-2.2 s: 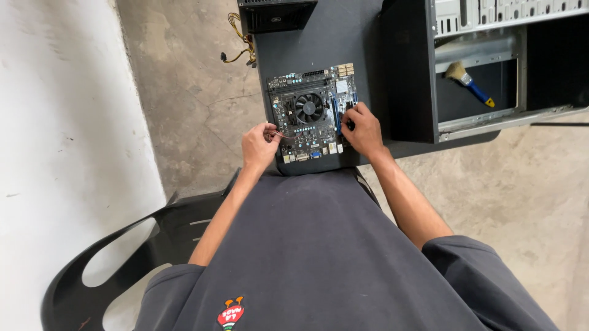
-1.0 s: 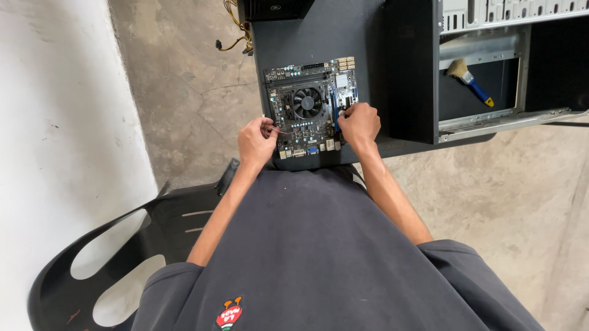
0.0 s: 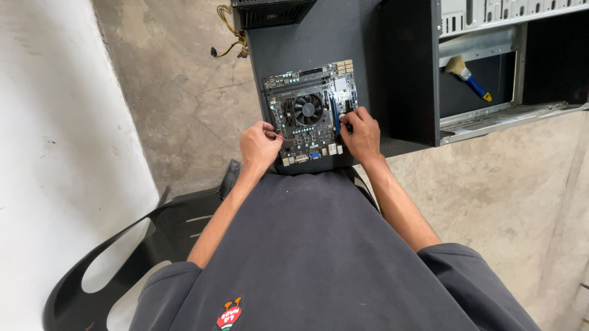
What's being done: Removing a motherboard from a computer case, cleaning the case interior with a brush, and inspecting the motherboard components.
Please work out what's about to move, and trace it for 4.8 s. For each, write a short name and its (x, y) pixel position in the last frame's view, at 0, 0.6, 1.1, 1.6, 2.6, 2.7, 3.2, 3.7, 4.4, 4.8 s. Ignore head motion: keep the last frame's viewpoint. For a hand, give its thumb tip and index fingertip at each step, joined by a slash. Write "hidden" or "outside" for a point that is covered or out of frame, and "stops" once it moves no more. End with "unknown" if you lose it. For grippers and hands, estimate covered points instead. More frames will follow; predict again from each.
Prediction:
left hand: (280, 137)/(273, 132) (282, 137)/(274, 135) (294, 142)/(283, 138) (291, 142)/(280, 139) (288, 145)/(278, 141) (288, 145)/(278, 141) (287, 143)/(278, 140) (288, 144)/(277, 140) (285, 145)/(276, 142) (281, 144)/(272, 141)

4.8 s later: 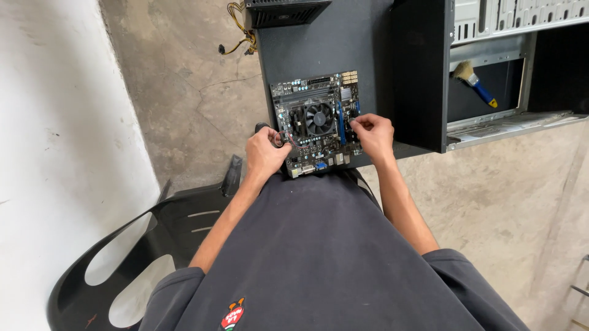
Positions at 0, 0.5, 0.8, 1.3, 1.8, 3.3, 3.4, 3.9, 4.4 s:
motherboard with CPU fan: (317, 123) (319, 123) (319, 117) (320, 121) (318, 117) (326, 120) (327, 119) (337, 124) (329, 120)
silver coin cell battery: (352, 121) outside outside hidden hidden hidden hidden hidden hidden
left hand: (287, 146)/(279, 142) (286, 140)/(269, 128) (282, 137)/(269, 129) (272, 141)/(271, 141) (269, 136)/(266, 130) (287, 151)/(280, 144) (290, 156)/(285, 150) (301, 139)/(294, 123) (319, 132)/(305, 101)
right hand: (356, 124)/(355, 123) outside outside outside (375, 33)/(374, 42) (402, 170)/(389, 144) (449, 143)/(441, 117) (442, 109)/(432, 107) (424, 99)/(424, 93)

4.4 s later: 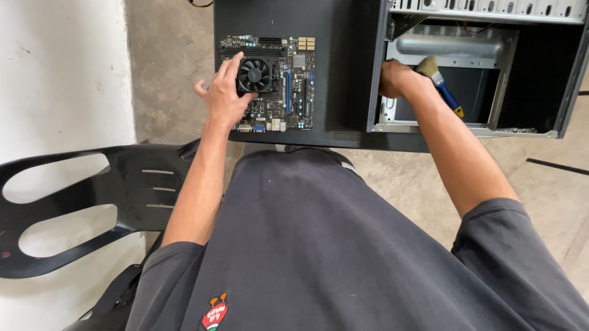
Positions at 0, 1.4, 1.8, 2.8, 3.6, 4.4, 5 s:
yellow-handled screwdriver: hidden (217, 38) (222, 43) (229, 52) hidden hidden hidden
left hand: (256, 95)/(241, 55) (228, 84)/(228, 58) (232, 86)/(229, 66) (231, 85)/(230, 64) (235, 87)/(236, 68) (232, 92)/(231, 64) (225, 94)/(231, 66)
right hand: (378, 89)/(381, 85) (207, 46)/(215, 42) (209, 51)/(217, 46) (221, 61)/(222, 54) (211, 69)/(240, 59) (235, 48)/(248, 59) (223, 55)/(237, 48)

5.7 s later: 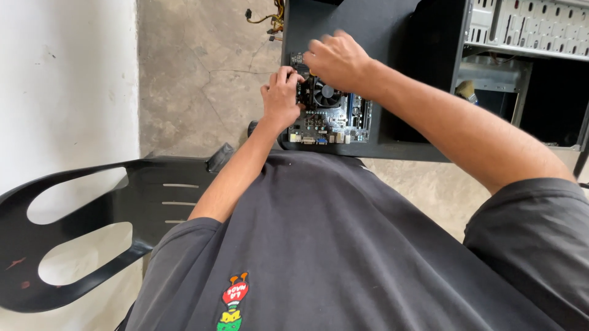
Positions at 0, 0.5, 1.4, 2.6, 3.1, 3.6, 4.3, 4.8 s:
yellow-handled screwdriver: (313, 74) (314, 73) (316, 63) hidden (313, 75) (318, 73) (321, 72) (401, 76)
left hand: (294, 107)/(301, 84) (290, 106)/(302, 80) (299, 80)/(306, 85) (299, 78)/(302, 83) (302, 79)/(301, 81) (294, 79)/(308, 79) (304, 78)/(305, 80) (364, 47)/(367, 43)
right hand: (315, 62)/(317, 62) (326, 67)/(304, 62) (317, 80)/(306, 47) (307, 80)/(318, 61) (314, 77)/(307, 59) (321, 64)/(312, 55) (325, 69)/(317, 64) (405, 80)/(406, 68)

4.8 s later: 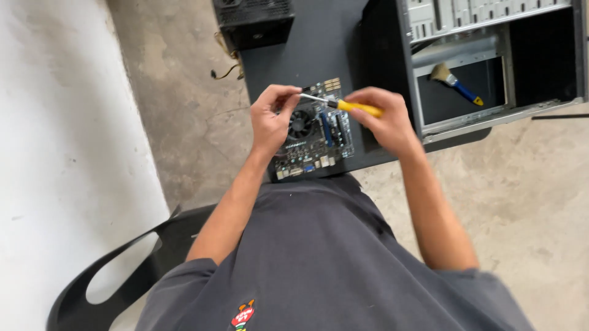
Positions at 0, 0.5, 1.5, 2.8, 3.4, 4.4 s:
motherboard with CPU fan: (308, 130) (308, 130) (308, 130) (308, 126) (302, 118) (305, 120)
yellow-handled screwdriver: (344, 106) (431, 138) (343, 117) (282, 133) hidden hidden
left hand: (300, 92)/(301, 89) outside (324, 129)/(328, 123) (280, 137)/(282, 137) (274, 138)/(278, 144) (260, 144)/(259, 129)
right hand: (349, 108)/(346, 97) (438, 143)/(436, 138) (337, 125)/(346, 110) (276, 141)/(282, 130) (280, 139)/(294, 135) (273, 147)/(276, 139)

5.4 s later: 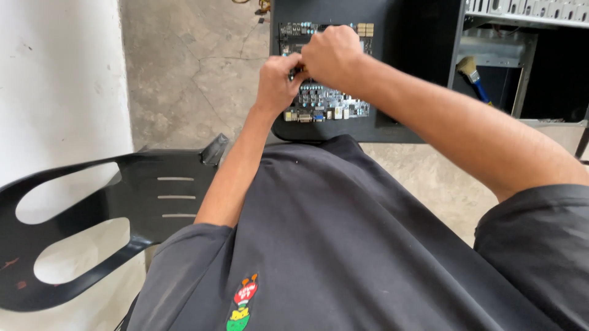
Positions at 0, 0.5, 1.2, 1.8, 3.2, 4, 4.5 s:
left hand: (309, 71)/(308, 69) (309, 71)/(304, 72) (321, 76)/(316, 70) (305, 71)/(297, 77) (314, 72)/(311, 70) (306, 70)/(302, 77) (320, 72)/(297, 74)
right hand: (308, 64)/(325, 67) (305, 80)/(304, 50) (312, 58)/(321, 59) (307, 70)/(305, 62) (303, 67)/(317, 63) (307, 59)/(312, 64) (291, 68)/(314, 53)

